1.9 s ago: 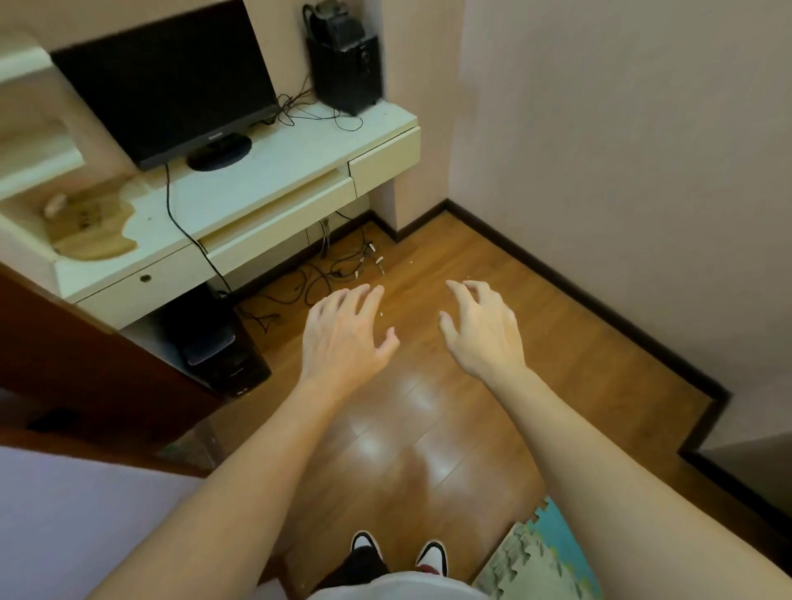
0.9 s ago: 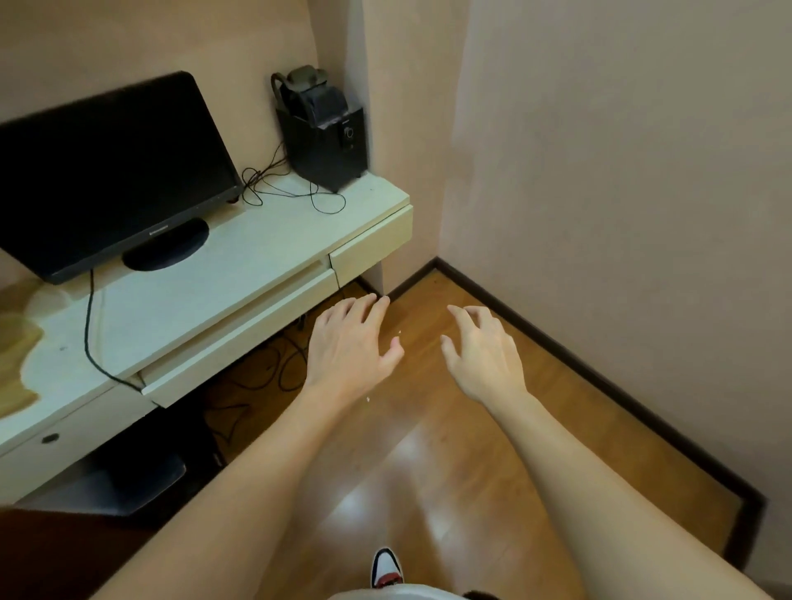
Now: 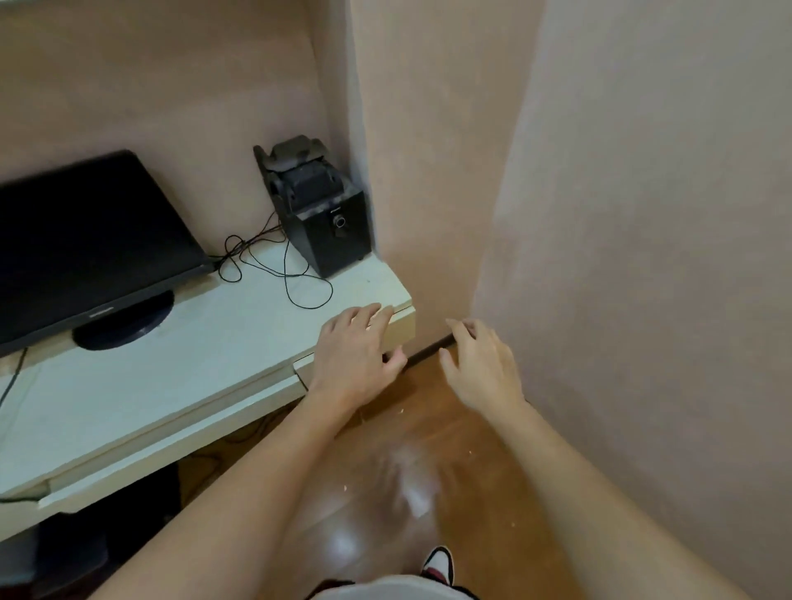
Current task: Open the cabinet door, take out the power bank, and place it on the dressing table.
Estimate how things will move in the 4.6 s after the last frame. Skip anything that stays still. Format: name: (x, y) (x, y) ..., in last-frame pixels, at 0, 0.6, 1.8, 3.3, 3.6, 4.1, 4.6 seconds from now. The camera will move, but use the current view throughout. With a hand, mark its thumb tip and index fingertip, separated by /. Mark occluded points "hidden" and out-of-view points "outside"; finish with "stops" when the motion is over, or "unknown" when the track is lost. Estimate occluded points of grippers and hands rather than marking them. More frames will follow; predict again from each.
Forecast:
left hand: (399, 346)/(388, 308) (338, 273)/(322, 250) (270, 78)/(241, 44) unknown
right hand: (445, 351)/(453, 323) (378, 265)/(380, 245) (306, 59)/(297, 21) unknown

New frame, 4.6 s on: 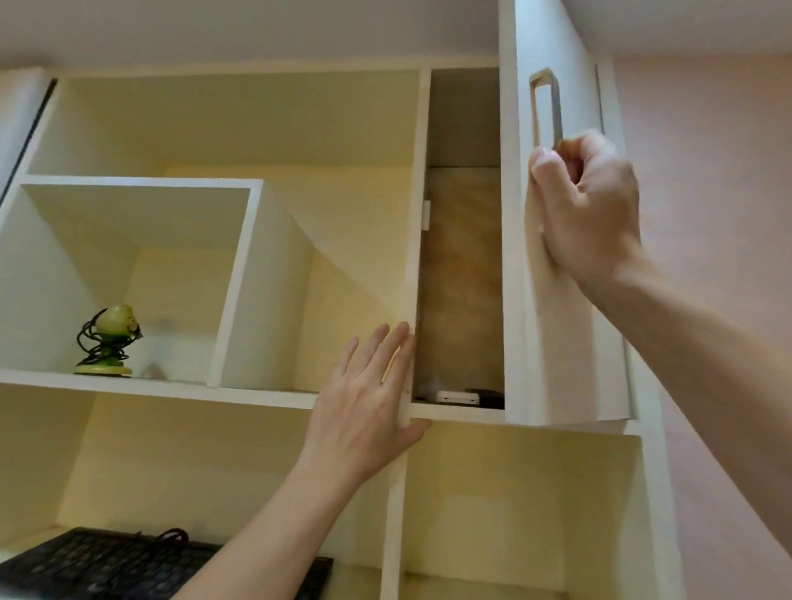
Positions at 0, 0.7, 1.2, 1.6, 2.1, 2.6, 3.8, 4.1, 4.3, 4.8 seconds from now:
cream cabinet door with metal handle: (566, 233) (764, 196) (735, 202) (735, 202) (735, 202) (735, 202) (735, 202) hidden hidden hidden
white power bank with loop cable: hidden (538, 396) (538, 396) (538, 396) (533, 395) (548, 395) outside outside outside outside
left hand: (422, 429)/(401, 343) (581, 463)/(528, 359) (587, 505)/(520, 403) (497, 479)/(473, 395) (487, 464)/(478, 386) (494, 466)/(478, 391) outside outside outside outside
right hand: (539, 147)/(540, 173) outside outside/(774, 213) (514, 419)/(517, 366) (506, 438)/(527, 394) (517, 429)/(530, 382) outside outside outside outside

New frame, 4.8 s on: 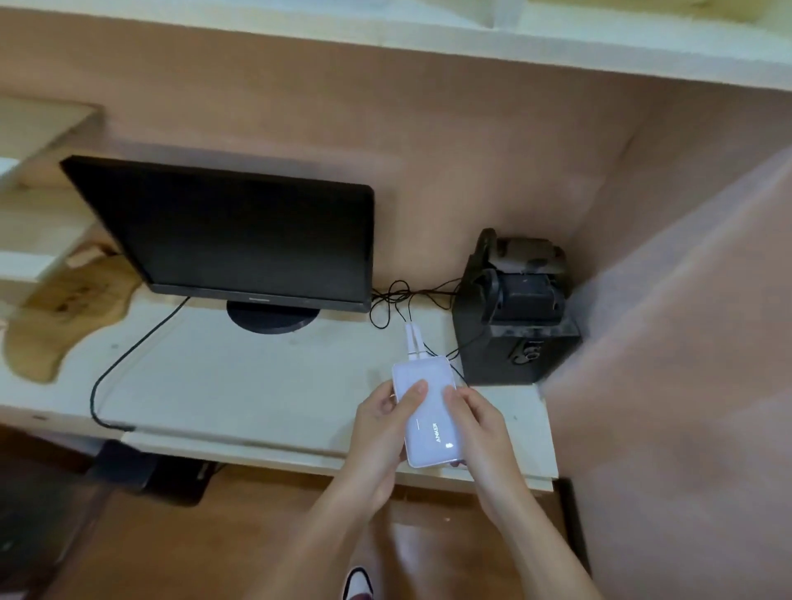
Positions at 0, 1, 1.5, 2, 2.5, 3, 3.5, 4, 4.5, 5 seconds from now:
white power bank with loop cable: (428, 411) (207, 578) outside hidden hidden hidden hidden hidden hidden hidden
left hand: (424, 389)/(428, 388) (175, 579)/(184, 559) outside unknown
right hand: (444, 394)/(435, 409) (202, 550)/(214, 565) outside unknown

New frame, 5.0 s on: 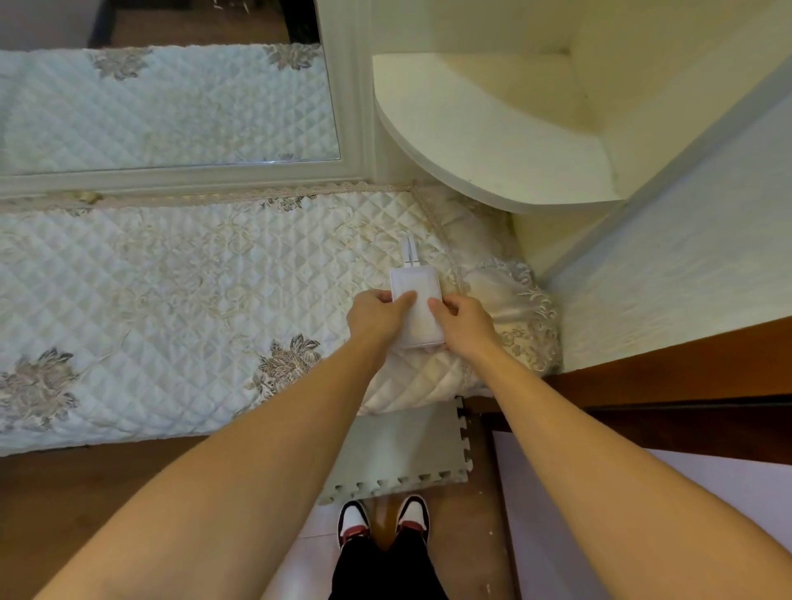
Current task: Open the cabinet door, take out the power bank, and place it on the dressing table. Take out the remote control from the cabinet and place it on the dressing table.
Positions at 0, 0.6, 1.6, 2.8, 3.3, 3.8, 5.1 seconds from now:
left hand: (411, 291)/(399, 299) (415, 321)/(388, 287) (298, 507)/(268, 434) outside unknown
right hand: (432, 298)/(428, 311) (448, 326)/(453, 297) (347, 489)/(351, 430) outside unknown

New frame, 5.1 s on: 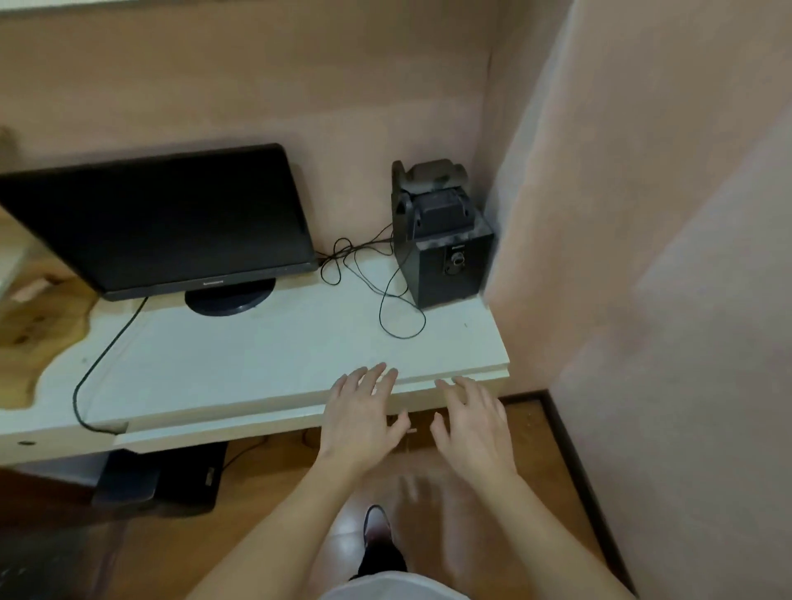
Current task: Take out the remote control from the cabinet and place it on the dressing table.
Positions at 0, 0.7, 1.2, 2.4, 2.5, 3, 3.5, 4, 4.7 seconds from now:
black remote control: hidden hidden hidden outside outside outside outside outside (424, 229)
left hand: (405, 408)/(391, 372) (389, 307)/(380, 283) (414, 135)/(399, 88) outside outside outside outside outside (417, 204)/(431, 206)
right hand: (442, 424)/(445, 392) (414, 316)/(419, 292) (442, 137)/(448, 96) outside outside outside outside outside (435, 230)/(434, 220)

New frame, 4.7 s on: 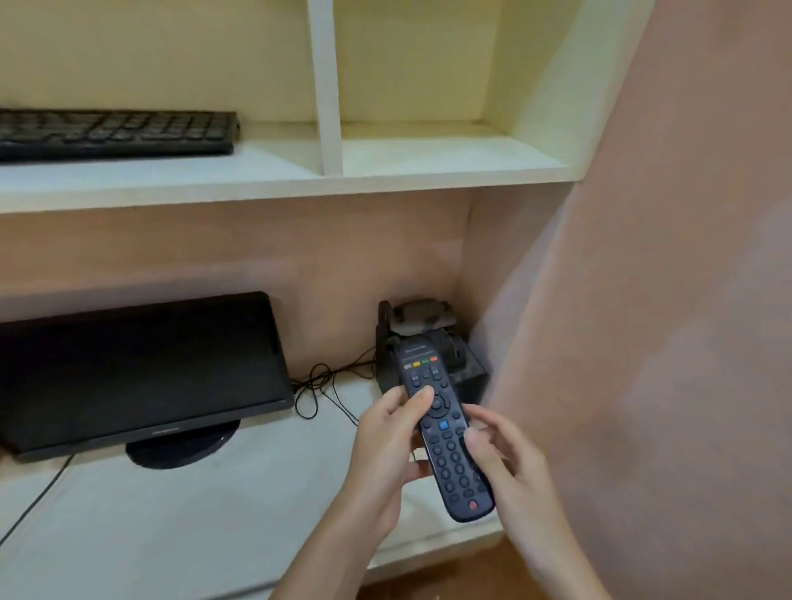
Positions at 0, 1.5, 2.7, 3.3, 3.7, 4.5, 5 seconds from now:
black remote control: (443, 427) outside hidden hidden hidden hidden hidden
left hand: (432, 394)/(445, 391) outside unknown
right hand: (458, 432)/(453, 414) outside unknown

